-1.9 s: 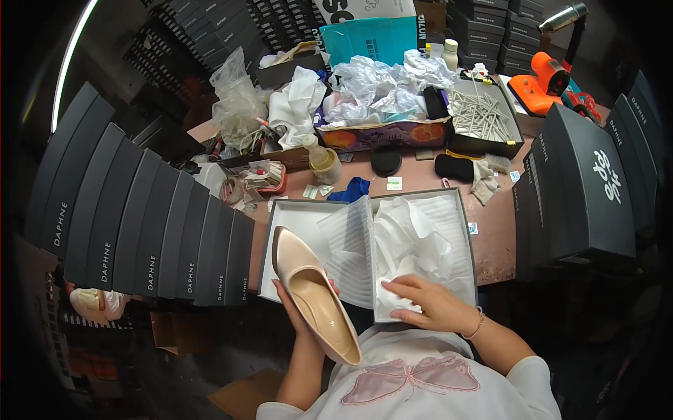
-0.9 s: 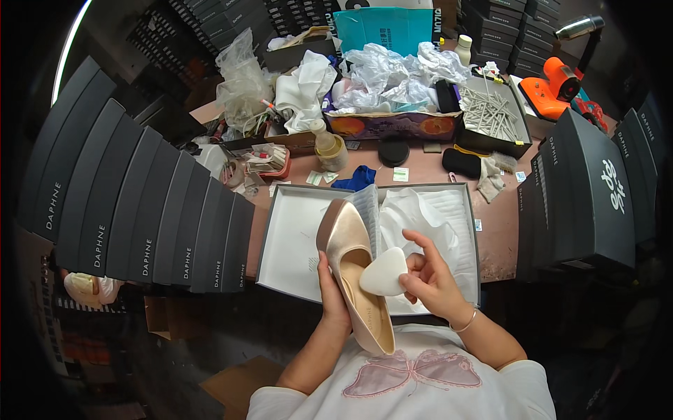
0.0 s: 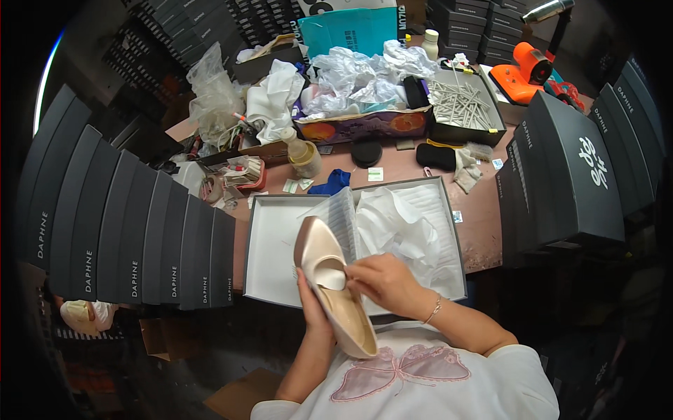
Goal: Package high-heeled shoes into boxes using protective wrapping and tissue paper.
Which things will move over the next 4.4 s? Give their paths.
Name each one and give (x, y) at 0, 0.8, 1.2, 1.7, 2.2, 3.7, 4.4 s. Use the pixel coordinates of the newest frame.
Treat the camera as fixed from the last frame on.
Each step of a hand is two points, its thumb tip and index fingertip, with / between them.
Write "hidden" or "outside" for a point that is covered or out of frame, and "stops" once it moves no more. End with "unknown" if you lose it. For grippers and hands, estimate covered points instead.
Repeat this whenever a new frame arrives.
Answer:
champagne satin high-heeled shoe: (332, 288) (331, 289) (346, 284) (355, 288) (357, 287) (338, 287) (352, 287)
thin translucent toe insert: hidden (405, 248) (365, 280) (356, 278) (359, 276) (329, 267) hidden
crumpled paper wad: hidden hidden hidden hidden hidden (398, 255) (356, 274)
left hand: (294, 271)/(332, 260) (297, 271)/(340, 264) (306, 267)/(345, 258) (328, 276)/(354, 261) (337, 270)/(362, 260) (312, 278)/(348, 271) (325, 271)/(357, 262)
right hand: (361, 280)/(355, 262) (401, 265)/(396, 259) (377, 280)/(368, 268) (364, 286)/(341, 234) (362, 292)/(352, 247) (395, 266)/(387, 241) (357, 283)/(357, 264)

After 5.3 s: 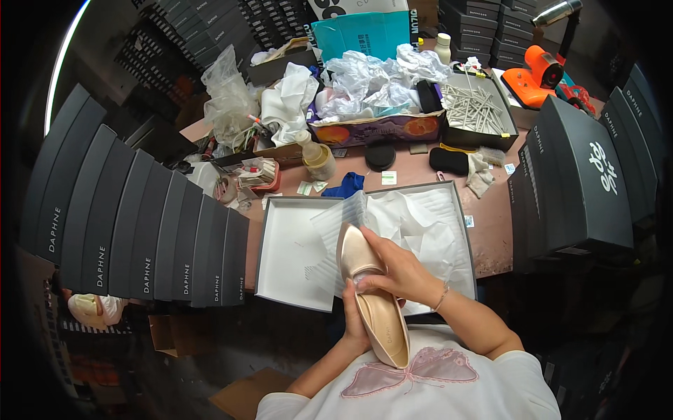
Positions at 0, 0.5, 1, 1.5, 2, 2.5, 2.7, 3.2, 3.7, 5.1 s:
champagne satin high-heeled shoe: (373, 296) (364, 290) (308, 272) (316, 273) (377, 254) (371, 262) (374, 262) (476, 237) (524, 230) (524, 230)
striped translucent wrapping paper: (434, 226) (434, 226) (434, 226) (434, 226) (434, 226) (434, 226) (434, 226) (434, 226) (433, 234) (483, 192)
left hand: (340, 278)/(387, 276) (328, 276)/(376, 267) (304, 252)/(348, 232) (308, 259)/(347, 241) (298, 242)/(330, 228) (292, 251)/(322, 241) (293, 249)/(325, 237) (343, 231)/(357, 217) (412, 264)/(398, 234) (430, 244)/(415, 208)
right hand: (362, 289)/(367, 226) (358, 277)/(352, 225) (364, 333)/(358, 307) (361, 342)/(355, 313) (458, 228)/(430, 235) (445, 238)/(413, 247) (448, 237)/(416, 246) (514, 256)/(499, 225) (427, 268)/(434, 245) (460, 242)/(469, 215)

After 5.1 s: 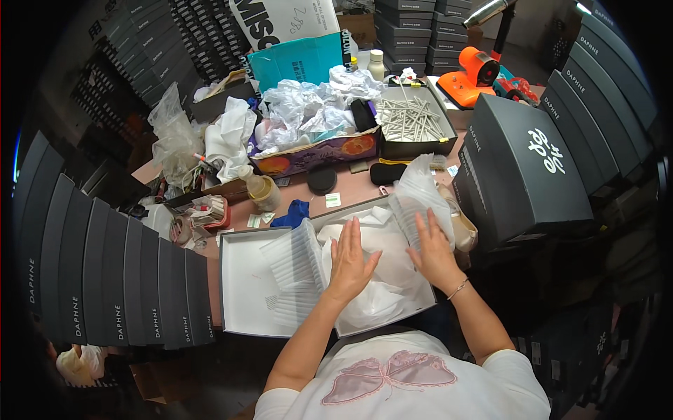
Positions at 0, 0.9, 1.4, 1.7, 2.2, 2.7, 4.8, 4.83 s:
champagne satin high-heeled shoe: hidden (375, 206) (369, 240) (366, 257) (404, 284) (448, 314) (328, 277) (331, 279)
white fabric shoe bag: (379, 275) (361, 201) (297, 238) (327, 270) (364, 302) (358, 244) (386, 293) (386, 293)
left hand: (380, 257)/(360, 225) (351, 276)/(368, 250) (309, 278)/(327, 261) (314, 301)/(316, 279) (327, 309)/(330, 292) (273, 248)/(285, 237) (288, 266)/(325, 251) (292, 268)/(326, 253)
right hand: (410, 251)/(414, 224) (390, 219)/(389, 203) (364, 307)/(367, 300) (394, 252)/(379, 217) (399, 334)/(390, 320) (418, 278)/(403, 270) (340, 254)/(336, 246) (338, 258)/(336, 252)

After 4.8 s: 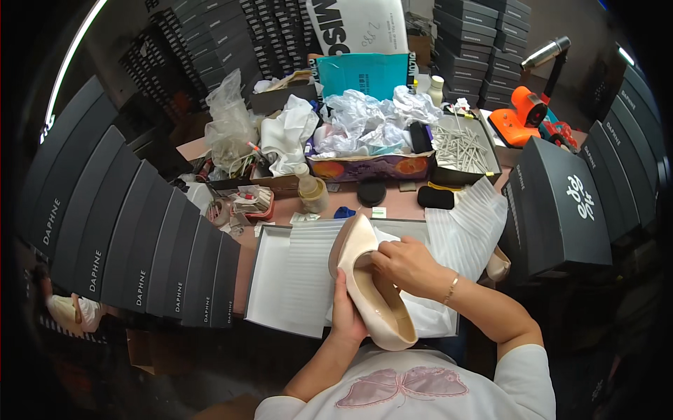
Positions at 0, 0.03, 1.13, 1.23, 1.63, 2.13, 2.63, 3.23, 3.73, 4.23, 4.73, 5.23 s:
champagne satin high-heeled shoe: (368, 286) (370, 288) (372, 292) (370, 292) (351, 275) (400, 308) (378, 305) (365, 334) (366, 328) (366, 320) (377, 320) (368, 315)
white foam toe insert: hidden hidden hidden hidden hidden (422, 257) (422, 257) (422, 257) (422, 257) (422, 257) (407, 252) (410, 260)
left hand: (332, 269)/(369, 261) (337, 272)/(369, 263) (351, 280)/(370, 271) (343, 279)/(364, 269) (322, 280)/(354, 261) (379, 333)/(347, 268) (359, 276)/(348, 266) (341, 282)/(339, 290) (335, 302)/(335, 279) (333, 291)/(338, 272) (339, 278)/(347, 263) (327, 270)/(346, 267)
right hand: (384, 266)/(383, 258) (381, 269)/(381, 263) (369, 280)/(375, 278) (370, 284)/(375, 283) (399, 273)/(394, 239) (406, 304)/(384, 263) (403, 337)/(387, 303) (352, 336)/(359, 329) (362, 341)/(348, 310) (357, 344)/(351, 306) (404, 262)/(403, 259) (412, 278)/(412, 257)

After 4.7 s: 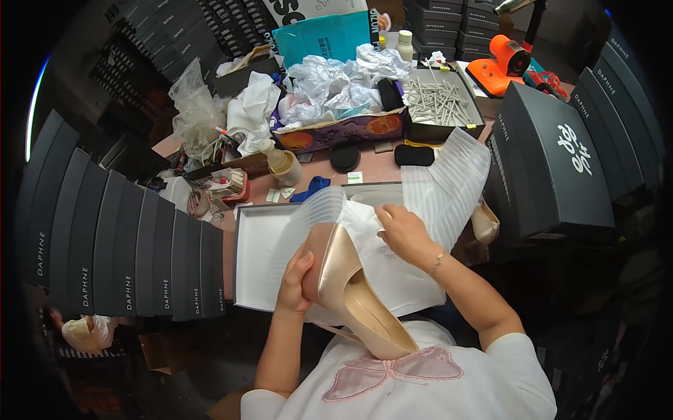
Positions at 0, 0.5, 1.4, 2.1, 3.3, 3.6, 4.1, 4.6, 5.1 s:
champagne satin high-heeled shoe: (355, 294) (349, 288) (352, 297) (354, 300) (358, 301) (354, 298) (356, 301) (356, 281) (358, 267)
white foam toe insert: (381, 218) (380, 227) (356, 287) hidden (346, 280) (348, 278) hidden hidden hidden
crumpled paper wad: (385, 251) (385, 251) (385, 251) (385, 251) (385, 251) (389, 240) (347, 283) hidden hidden
left hand: (308, 254)/(319, 236) (301, 246)/(322, 240) (305, 250)/(325, 246) (309, 257)/(329, 253) (305, 264)/(324, 253) (305, 259)/(324, 252) (306, 260)/(327, 255) (300, 235)/(328, 217) (322, 203)/(337, 184)
right hand: (382, 228)/(382, 225) (391, 245)/(387, 223) (383, 301)/(371, 283) (348, 299)/(347, 291) (351, 289)/(330, 236) (387, 249)/(383, 230) (352, 291)/(351, 275) (346, 259)/(336, 200) (396, 347)/(393, 280)

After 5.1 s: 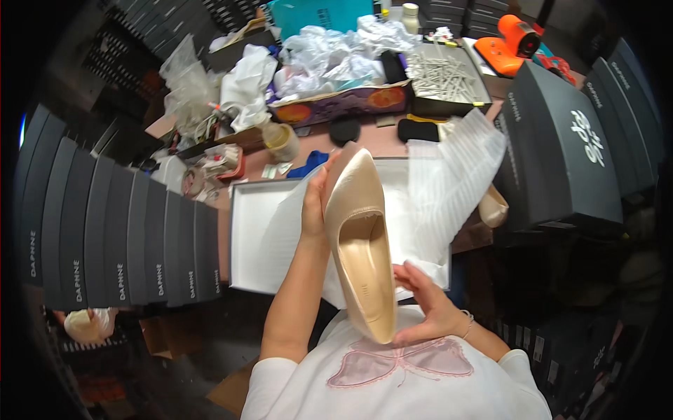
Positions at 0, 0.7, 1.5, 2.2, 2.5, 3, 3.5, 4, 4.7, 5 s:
champagne satin high-heeled shoe: (492, 207) (492, 207) (469, 234) (459, 236) (491, 228) (402, 224) (408, 222) (447, 220) (473, 197) (473, 197)
champagne satin high-heeled shoe: (360, 247) (392, 241) (371, 210) (359, 210) (352, 194) (355, 225) (359, 229) (352, 209) (339, 219) (415, 216)
left hand: (322, 177)/(338, 156) (368, 237)/(376, 223) (381, 232)/(381, 208) (367, 221)/(362, 199) (346, 188)/(342, 171) (348, 200)/(350, 175) (348, 213)/(353, 185) (338, 224)/(320, 169) (357, 263)/(379, 248) (324, 208)/(340, 179)
right hand: (397, 336)/(397, 263) (485, 230)/(499, 209) (466, 199)/(460, 190) (462, 215)/(458, 208) (485, 228)/(501, 210) (414, 190)/(408, 152) (411, 200)/(403, 163) (445, 238)/(452, 173) (390, 291)/(379, 224) (452, 278)/(439, 221)

